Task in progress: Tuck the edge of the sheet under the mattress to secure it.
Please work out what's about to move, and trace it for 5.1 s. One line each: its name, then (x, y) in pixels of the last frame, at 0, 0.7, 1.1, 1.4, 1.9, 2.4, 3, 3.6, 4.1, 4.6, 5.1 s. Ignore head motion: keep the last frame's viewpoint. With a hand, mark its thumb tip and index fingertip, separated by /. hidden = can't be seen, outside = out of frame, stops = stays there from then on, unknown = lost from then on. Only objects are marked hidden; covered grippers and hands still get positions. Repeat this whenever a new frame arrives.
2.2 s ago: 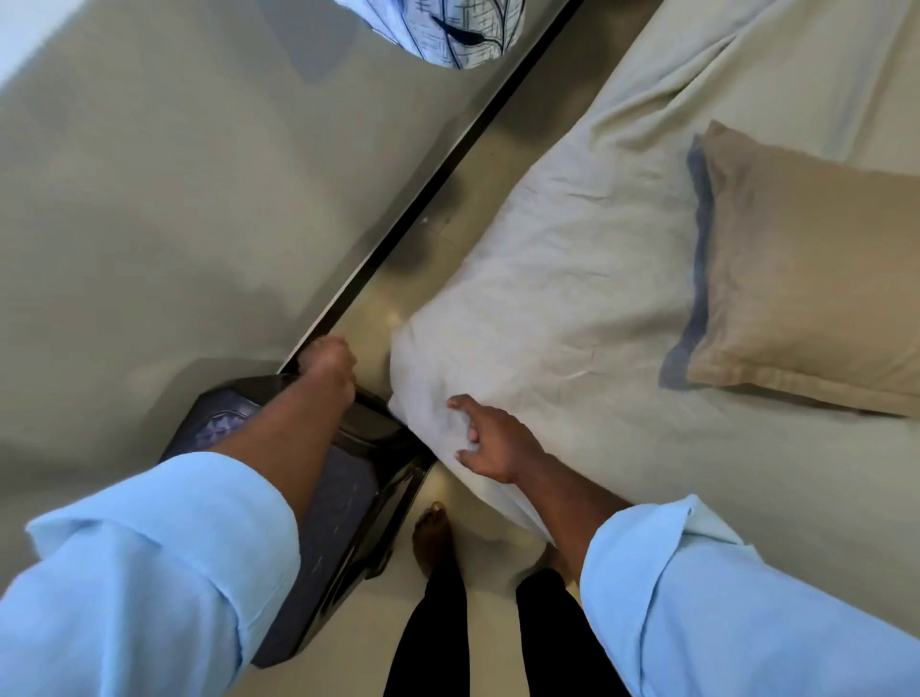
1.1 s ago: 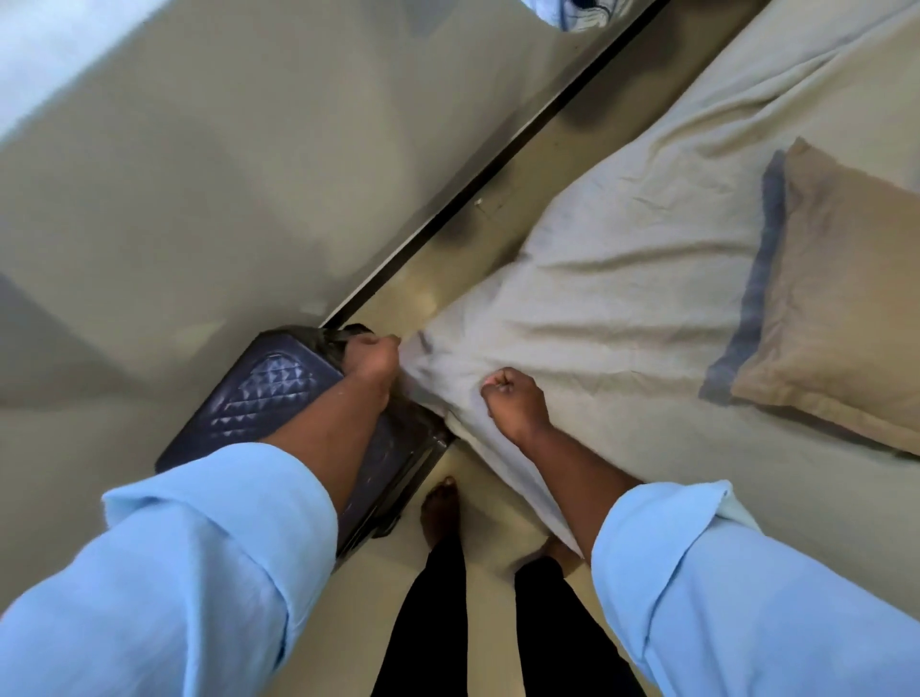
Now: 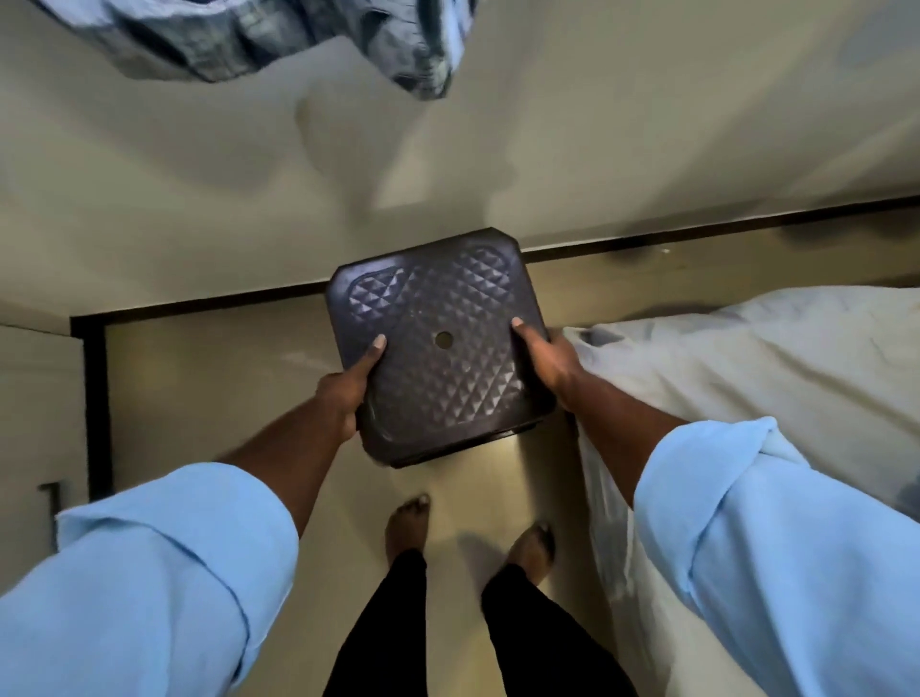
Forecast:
light grey bed sheet: (805, 374) (805, 374) (805, 374) (804, 438) (816, 468) (822, 462) (816, 470) (836, 487) (811, 618) (839, 676) outside
dark brown plastic stool: (443, 345) (250, 410) (241, 409) (298, 362) stops
left hand: (392, 342)/(391, 369) (161, 404)/(127, 446) (347, 345)/(300, 330) (531, 389)/(522, 393) (594, 411)/(597, 408) (589, 398)/(593, 395) (525, 418)/(510, 416) (559, 450)/(520, 437) (657, 677)/(642, 663) outside outside
right hand: (510, 316)/(521, 338) (311, 400)/(340, 392) (472, 416)/(477, 412) (601, 436)/(621, 431) (638, 452)/(639, 469) (632, 468)/(640, 489) (599, 482)/(605, 502) (644, 520)/(644, 516) outside outside outside

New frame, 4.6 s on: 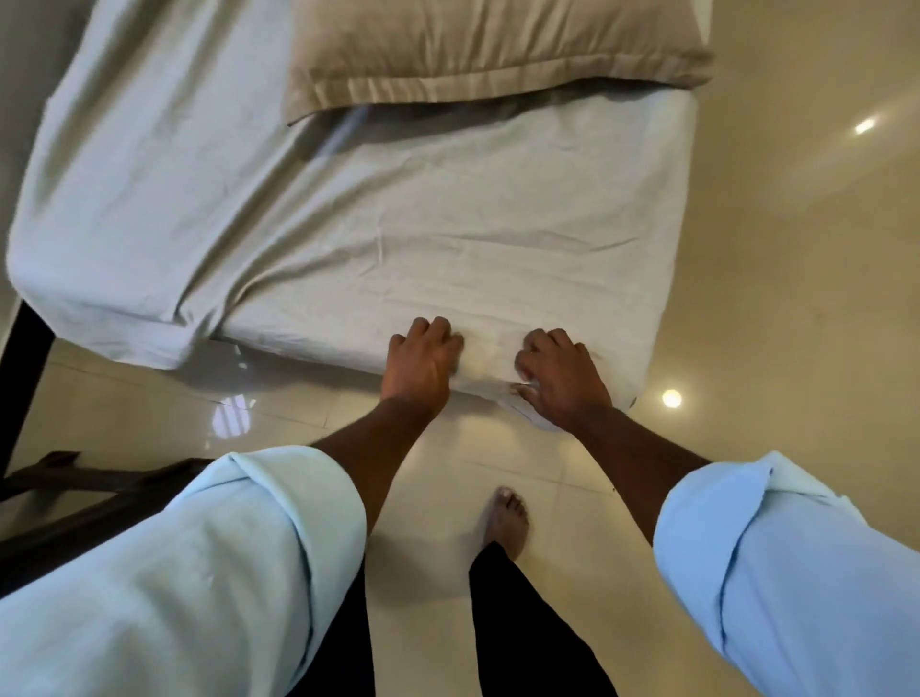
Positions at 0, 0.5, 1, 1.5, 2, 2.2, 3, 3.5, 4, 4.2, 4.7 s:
light grey bed sheet: (388, 201) (406, 221) (407, 223) (470, 244) outside stops
left hand: (439, 367)/(452, 351) (484, 386)/(487, 386) (498, 381)/(497, 371) (631, 408)/(600, 376) (653, 426)/(629, 405) (736, 404)/(705, 368) outside outside outside outside outside
right hand: (517, 392)/(527, 376) (562, 409)/(569, 414) (622, 360)/(642, 368) (702, 399)/(697, 407) (700, 454)/(707, 435) (759, 411)/(763, 389) outside outside outside outside outside

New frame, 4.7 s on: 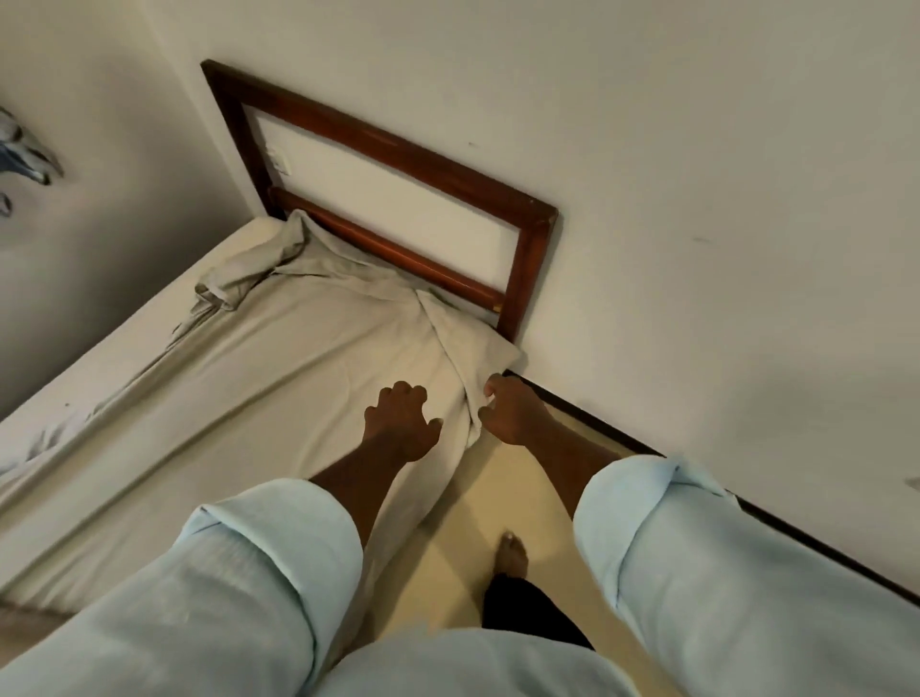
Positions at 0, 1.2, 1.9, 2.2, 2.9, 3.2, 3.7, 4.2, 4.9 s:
light grey bed sheet: (259, 424) (259, 424) (259, 424) (235, 417) (197, 377) (217, 409) (234, 399) (274, 383) (265, 394)
left hand: (441, 419)/(423, 398) (267, 319)/(251, 324) (260, 343)/(237, 334) (265, 349)/(237, 341) (261, 306)/(230, 301) (268, 314)/(233, 305) (271, 317)/(236, 309) (274, 316)/(239, 308) (358, 338)/(333, 333)
right hand: (482, 413)/(489, 397) (304, 297)/(304, 289) (262, 303)/(259, 298) (241, 306)/(214, 272) (211, 192)/(229, 181) (252, 262)/(246, 241) (280, 236)/(292, 223) (319, 247)/(331, 237) (391, 313)/(403, 296)

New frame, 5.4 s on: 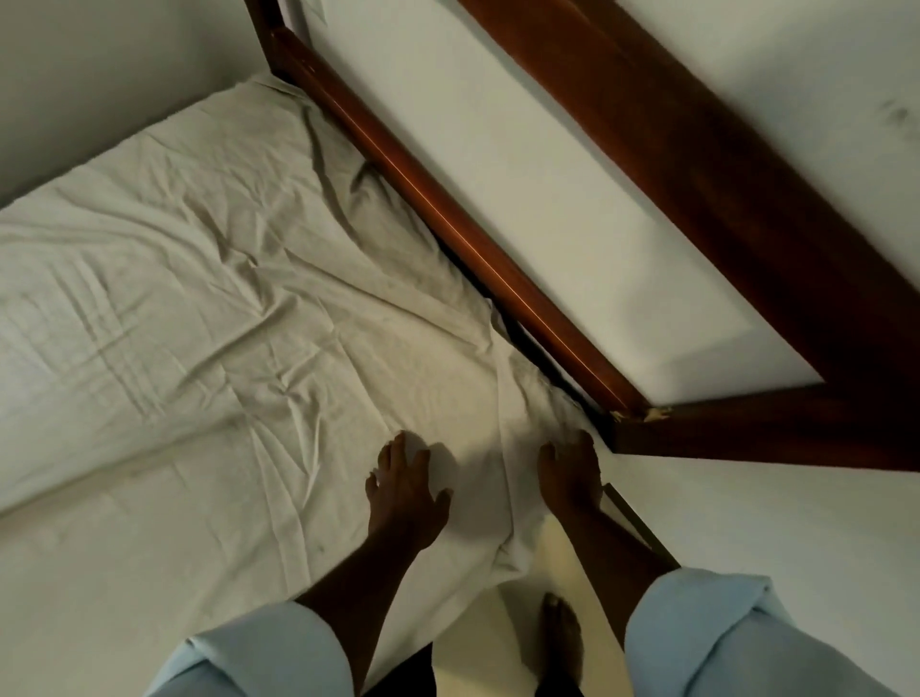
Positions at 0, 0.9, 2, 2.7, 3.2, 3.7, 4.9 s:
light grey bed sheet: (244, 388) (335, 428) (355, 438) (335, 435) (342, 449) (317, 458) (288, 509)
left hand: (451, 489)/(426, 448) (584, 530)/(576, 547) (476, 518)/(495, 489) (470, 514)/(491, 482) (459, 517)/(480, 500) (464, 530)/(482, 509) (426, 599)/(421, 590)
right hand: (544, 444)/(578, 438) (666, 530)/(656, 529) (598, 465)/(566, 475) (587, 408)/(548, 404) (560, 442)/(524, 441) (552, 452)/(521, 450) (523, 528)/(523, 520)

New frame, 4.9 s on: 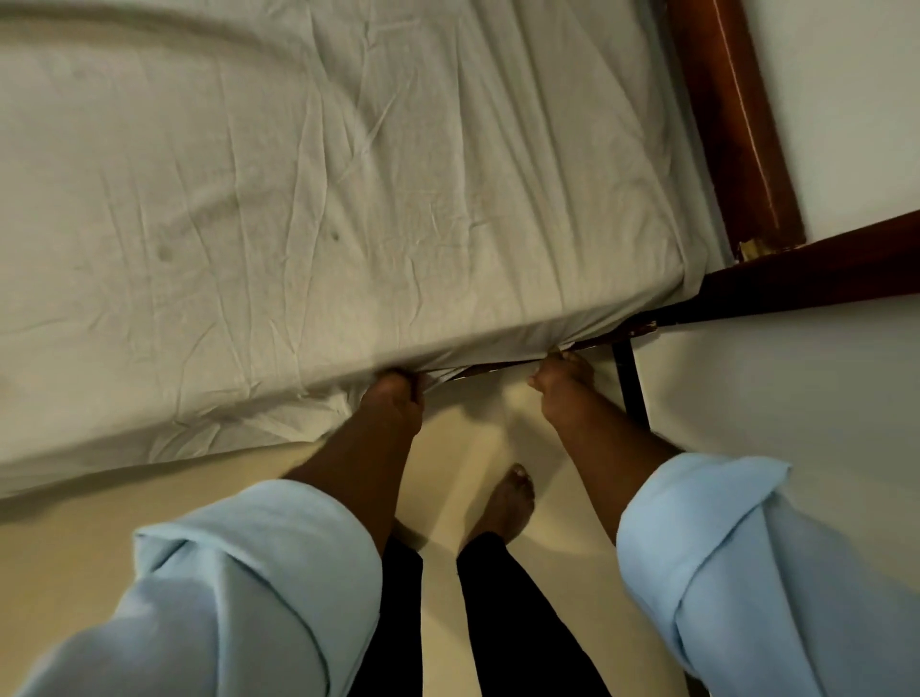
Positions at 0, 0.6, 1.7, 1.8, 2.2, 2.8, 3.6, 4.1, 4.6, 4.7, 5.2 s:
light grey bed sheet: (316, 216) (276, 233) (247, 221) (245, 220) (166, 210) (181, 167) stops
left hand: (414, 370)/(413, 361) (238, 407)/(288, 366) unknown
right hand: (546, 359)/(546, 359) (472, 331)/(429, 328) unknown

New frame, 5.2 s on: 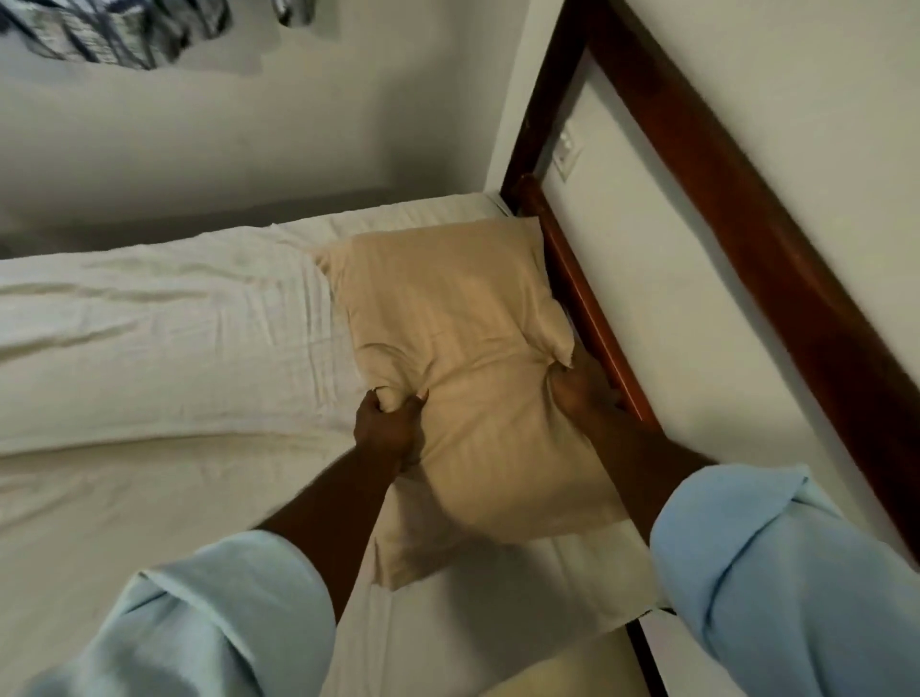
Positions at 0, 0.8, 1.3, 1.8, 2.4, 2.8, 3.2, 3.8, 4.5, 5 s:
tan striped pillow: (474, 388) (494, 368) (470, 397) (374, 463) stops
left hand: (427, 382)/(393, 392) (486, 424)/(427, 375) (403, 488)/(356, 447) (18, 679)/outside outside unknown
right hand: (554, 359)/(559, 345) (498, 387)/(526, 353) (442, 460)/(472, 416) (92, 669)/(148, 579) outside outside unknown

